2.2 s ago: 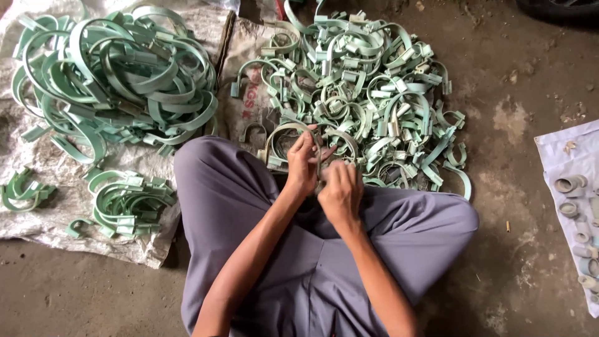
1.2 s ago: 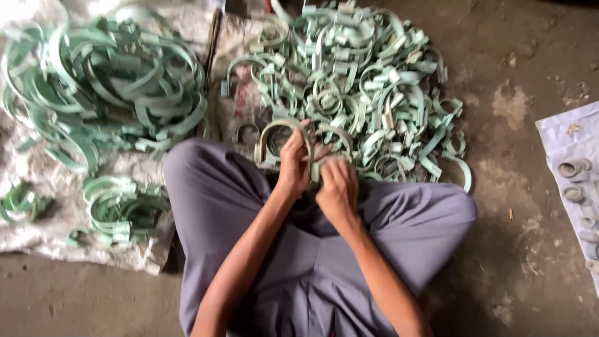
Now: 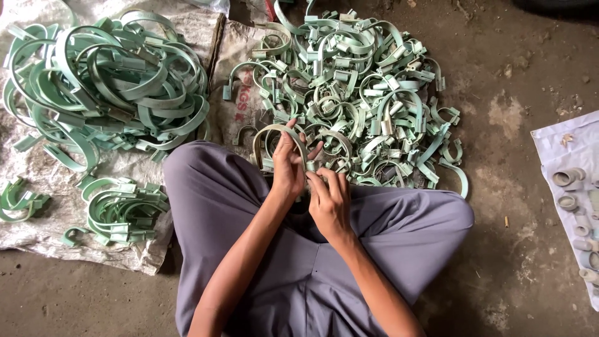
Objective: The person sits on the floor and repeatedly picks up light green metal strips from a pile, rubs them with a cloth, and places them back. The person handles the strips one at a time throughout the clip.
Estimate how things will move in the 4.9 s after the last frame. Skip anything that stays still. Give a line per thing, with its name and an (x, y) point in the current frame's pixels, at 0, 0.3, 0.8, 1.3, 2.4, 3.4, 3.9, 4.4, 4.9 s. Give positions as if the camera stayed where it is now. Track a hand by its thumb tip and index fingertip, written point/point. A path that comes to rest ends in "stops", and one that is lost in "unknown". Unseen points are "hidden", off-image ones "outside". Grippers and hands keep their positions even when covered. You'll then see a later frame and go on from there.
light green curved strip: (288, 131) (284, 130) (306, 120) (311, 123) (312, 131) (336, 141) (312, 157) (341, 159) (329, 153)
small grey scraping piece: hidden hidden hidden hidden hidden (379, 152) (369, 152) (360, 163) (340, 148)
left hand: (284, 131)/(295, 119) (282, 131)/(291, 119) (323, 121)/(333, 130) (328, 123)/(333, 146) (323, 136)/(336, 149) (345, 155)/(334, 155) (316, 161)/(319, 147) (341, 166)/(341, 157) (330, 154)/(326, 151)
right hand: (310, 177)/(307, 174) (311, 176)/(307, 172) (325, 166)/(325, 162) (331, 167)/(330, 166) (331, 177)/(329, 179) (379, 155)/(381, 152) (367, 159)/(368, 151) (361, 167)/(360, 158) (345, 152)/(342, 144)

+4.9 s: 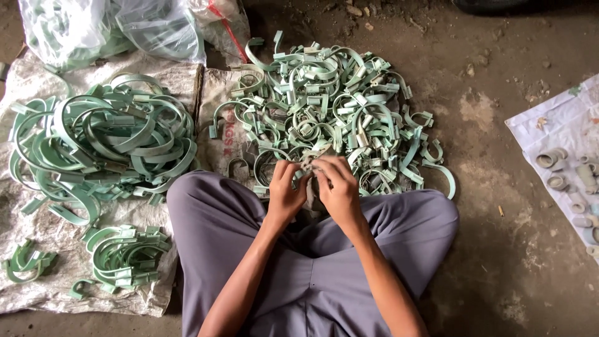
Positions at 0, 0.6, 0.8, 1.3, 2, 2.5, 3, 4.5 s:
light green curved strip: (305, 171) (306, 172) (312, 168) (309, 169) (309, 168) (305, 170) (318, 165) (314, 168)
small grey scraping piece: (312, 166) (315, 162) (322, 154) (322, 157) (322, 160) (328, 157) (333, 154) hidden
right hand: (317, 169)/(312, 162) (319, 168)/(315, 170) (327, 160)/(323, 157) (321, 164)/(321, 163) (322, 168)/(320, 172) (316, 172)/(314, 173) (332, 165)/(332, 168) (333, 159)/(332, 166)

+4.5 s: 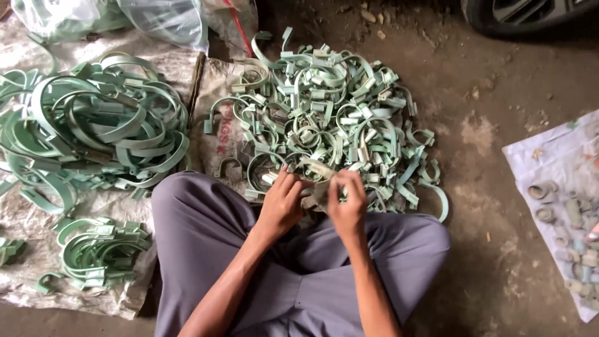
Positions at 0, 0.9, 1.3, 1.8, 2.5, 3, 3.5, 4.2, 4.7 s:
light green curved strip: (314, 185) (309, 189) (314, 188) (317, 182) (310, 192) (316, 189) (329, 187) (336, 189) (321, 192)
small grey scraping piece: hidden hidden (331, 180) (342, 178) hidden hidden (360, 171) (368, 170) (330, 186)
left hand: (309, 187)/(310, 186) (307, 188)/(311, 184) (309, 190)/(312, 186) (312, 188)/(308, 182) (312, 191)/(312, 187) (311, 191)/(313, 186) (316, 194)/(312, 183) (326, 197)/(326, 183) (321, 195)/(317, 190)
right hand: (335, 178)/(333, 186) (320, 189)/(317, 191) (332, 184)/(328, 186) (346, 184)/(348, 173) (315, 192)/(314, 194) (331, 185)/(329, 188) (365, 173)/(362, 171) (373, 173)/(372, 170) (332, 188)/(330, 187)

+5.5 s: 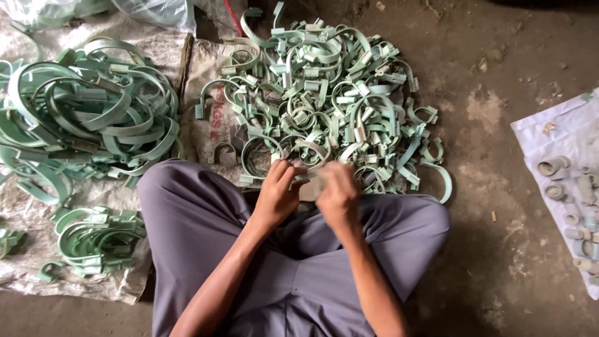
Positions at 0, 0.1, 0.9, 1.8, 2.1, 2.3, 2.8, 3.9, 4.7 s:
light green curved strip: (307, 174) (310, 174) (308, 178) (314, 177) (314, 169) (316, 170) (315, 169) (316, 170) (319, 166)
right hand: (326, 173)/(317, 175) (328, 171)/(320, 175) (322, 172)/(313, 179) (336, 166)/(325, 170) (346, 161)/(337, 168) (339, 162)/(333, 170) (344, 162)/(334, 168) (342, 163)/(332, 166) (351, 162)/(346, 166)

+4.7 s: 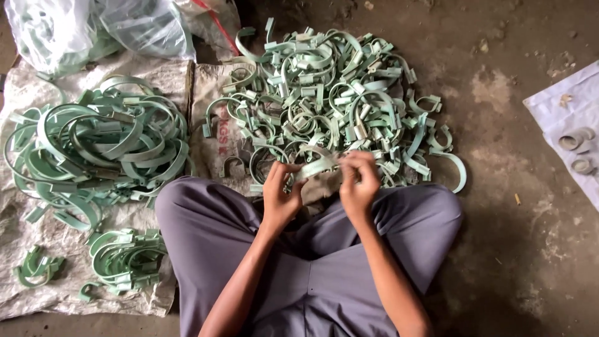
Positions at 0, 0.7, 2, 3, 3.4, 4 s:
light green curved strip: (317, 167) (325, 157) (307, 176) (321, 169) (316, 171) (314, 175)
small grey scraping piece: (341, 159) (358, 156) hidden (332, 158) hidden hidden
right hand: (347, 159)/(342, 164) (357, 154)/(358, 151) (318, 171)/(306, 177) (341, 156)/(334, 162) (332, 169)/(321, 174) (330, 170)/(316, 175)

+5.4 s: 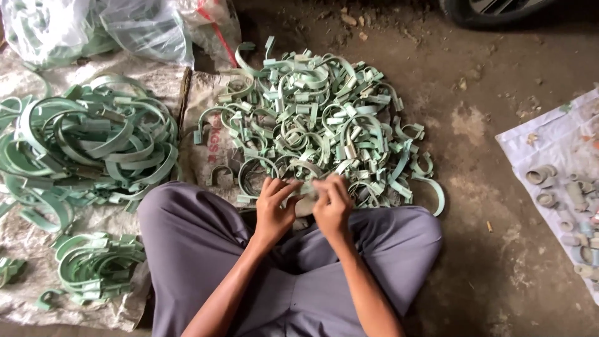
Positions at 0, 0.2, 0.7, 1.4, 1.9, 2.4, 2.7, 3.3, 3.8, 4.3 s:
light green curved strip: (307, 188) (307, 187) (309, 187) (292, 194) (298, 190) (305, 187) (306, 187) (308, 186) (303, 188) (295, 182)
small grey scraping piece: hidden hidden (321, 178) hidden hidden (318, 177) (319, 178) (321, 175) (314, 174) (307, 172)
left hand: (301, 193)/(301, 183) (302, 193)/(302, 183) (302, 194)/(300, 186) (288, 198)/(286, 192) (301, 196)/(298, 188) (296, 190)/(297, 182) (298, 192)/(297, 184) (298, 191)/(299, 184) (295, 191)/(298, 184) (287, 187)/(287, 178)
right hand: (321, 182)/(316, 188) (322, 182)/(313, 188) (329, 175)/(322, 180) (304, 193)/(299, 197) (308, 185)/(303, 190) (323, 178)/(318, 182) (326, 177)/(320, 181) (325, 175)/(320, 179) (315, 179)/(311, 185) (312, 172)/(308, 178)

